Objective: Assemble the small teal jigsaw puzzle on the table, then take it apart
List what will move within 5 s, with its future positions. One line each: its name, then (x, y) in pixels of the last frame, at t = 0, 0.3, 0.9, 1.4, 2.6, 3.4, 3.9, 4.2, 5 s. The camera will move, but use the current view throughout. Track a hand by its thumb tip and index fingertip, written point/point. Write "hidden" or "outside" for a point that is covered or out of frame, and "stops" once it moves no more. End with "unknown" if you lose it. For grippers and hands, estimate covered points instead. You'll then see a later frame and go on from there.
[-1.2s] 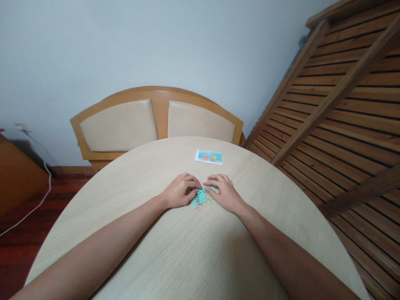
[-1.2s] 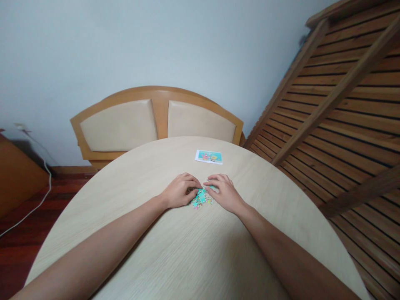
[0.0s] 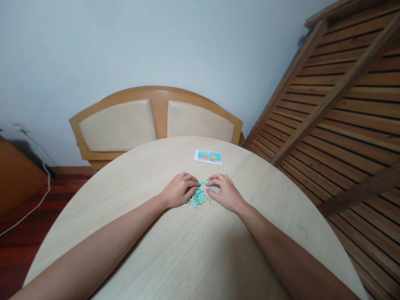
left hand: (197, 188)/(202, 188) (199, 192)/(206, 191) (201, 192)/(205, 195) (201, 192)/(205, 196) (196, 180)/(200, 183) (192, 188)/(195, 186) (193, 189)/(195, 187) (194, 189)/(195, 189) (192, 180)/(191, 183)
right hand: (208, 189)/(206, 187) (206, 190)/(205, 187) (208, 184)/(209, 187) (211, 197)/(208, 193) (208, 191)/(210, 192) (204, 193)/(200, 189) (200, 195)/(197, 190) (199, 192)/(197, 192) (207, 190)/(206, 192)

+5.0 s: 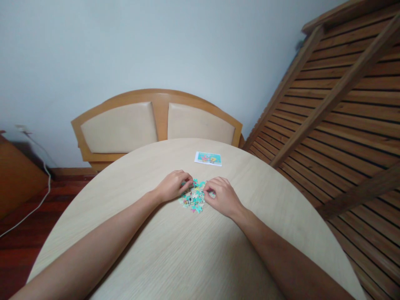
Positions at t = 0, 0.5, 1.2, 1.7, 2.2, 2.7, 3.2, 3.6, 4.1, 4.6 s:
left hand: (192, 182)/(191, 184) (184, 182)/(185, 184) (186, 196)/(189, 194) (186, 197)/(187, 193) (189, 193)/(187, 192) (187, 190)/(186, 193) (196, 199)/(197, 197) (196, 198)/(195, 198) (196, 194)/(194, 197) (200, 207)/(200, 203)
right hand: (206, 192)/(206, 194) (209, 191)/(206, 192) (203, 200)/(199, 198) (209, 196)/(203, 192) (209, 196)/(203, 193) (208, 197)/(203, 194) (208, 194)/(204, 193) (208, 197)/(202, 195) (207, 193)/(203, 193) (211, 186)/(208, 183)

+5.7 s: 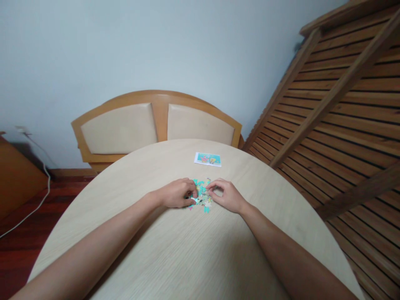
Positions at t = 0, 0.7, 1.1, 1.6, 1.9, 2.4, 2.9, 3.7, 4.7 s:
left hand: (194, 203)/(196, 200) (194, 203)/(195, 200) (195, 199)/(192, 200) (196, 198)/(193, 200) (178, 194)/(179, 193) (179, 206)/(181, 202) (182, 207)/(182, 202) (184, 201)/(182, 202) (181, 192)/(181, 191)
right hand: (209, 193)/(207, 191) (212, 187)/(208, 189) (210, 194)/(207, 196) (208, 206)/(205, 201) (207, 207)/(206, 203) (205, 207)/(206, 203) (205, 204)/(208, 203) (206, 194)/(209, 195) (208, 193)/(209, 194)

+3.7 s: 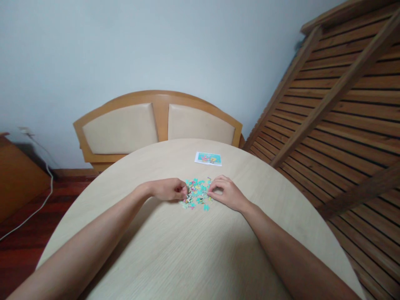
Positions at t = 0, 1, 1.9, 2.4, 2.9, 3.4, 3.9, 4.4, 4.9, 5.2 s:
left hand: (185, 200)/(183, 201) (182, 191)/(182, 191) (175, 188)/(175, 186) (198, 194)/(195, 178) (197, 191)/(198, 178) (199, 194)/(198, 179) (199, 198)/(199, 178) (198, 198)/(199, 179) stops
right hand: (207, 193)/(210, 194) (209, 192)/(210, 193) (203, 198)/(202, 180) (202, 201)/(198, 187) (208, 189)/(204, 181) (203, 200)/(200, 182) (195, 212)/(197, 185) (202, 203)/(200, 184) (201, 206)/(196, 188) (204, 200)/(198, 186)

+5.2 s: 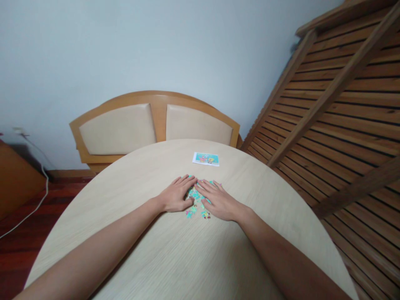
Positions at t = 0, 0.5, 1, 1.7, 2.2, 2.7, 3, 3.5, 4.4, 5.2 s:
pile of small teal jigsaw pieces: (196, 200) (200, 199) (201, 202) (203, 201) (208, 194) (207, 193) (202, 192) (199, 183) stops
left hand: (193, 201)/(197, 180) (197, 201)/(197, 180) (198, 195)/(198, 181) (205, 215)/(203, 183) (218, 205)/(210, 184) (198, 179)/(198, 172) (196, 181)/(194, 176) (192, 163)/(197, 160) (198, 192)/(199, 186) (198, 192)/(199, 192)
right hand: (201, 200)/(195, 186) (204, 196)/(201, 181) (199, 214)/(198, 185) (214, 184)/(205, 177) (217, 179)/(209, 175) (204, 205)/(204, 179) (197, 211)/(200, 181) (194, 191)/(196, 174) (211, 186)/(208, 177) (209, 191)/(202, 185)

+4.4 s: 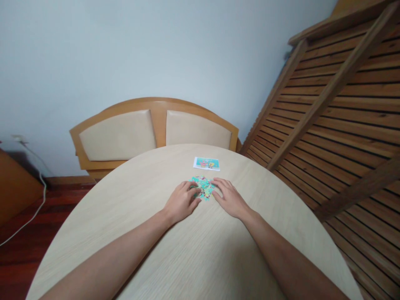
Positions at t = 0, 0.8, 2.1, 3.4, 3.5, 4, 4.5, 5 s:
small yellow patterned jigsaw piece: hidden hidden hidden (207, 198) (207, 198) (207, 199) (212, 204) (210, 211)
left hand: (200, 199)/(201, 192) (200, 198)/(201, 198) (195, 198)/(198, 198) (196, 197)/(197, 193) (196, 197)/(197, 195) (198, 198)/(197, 196) (203, 211)/(210, 209) (202, 208)/(207, 204)
right hand: (213, 191)/(209, 183) (211, 197)/(204, 191) (219, 196)/(212, 186) (212, 199)/(207, 193) (212, 198)/(208, 193) (209, 201)/(207, 199) (213, 206)/(215, 203) (212, 201)/(210, 195)

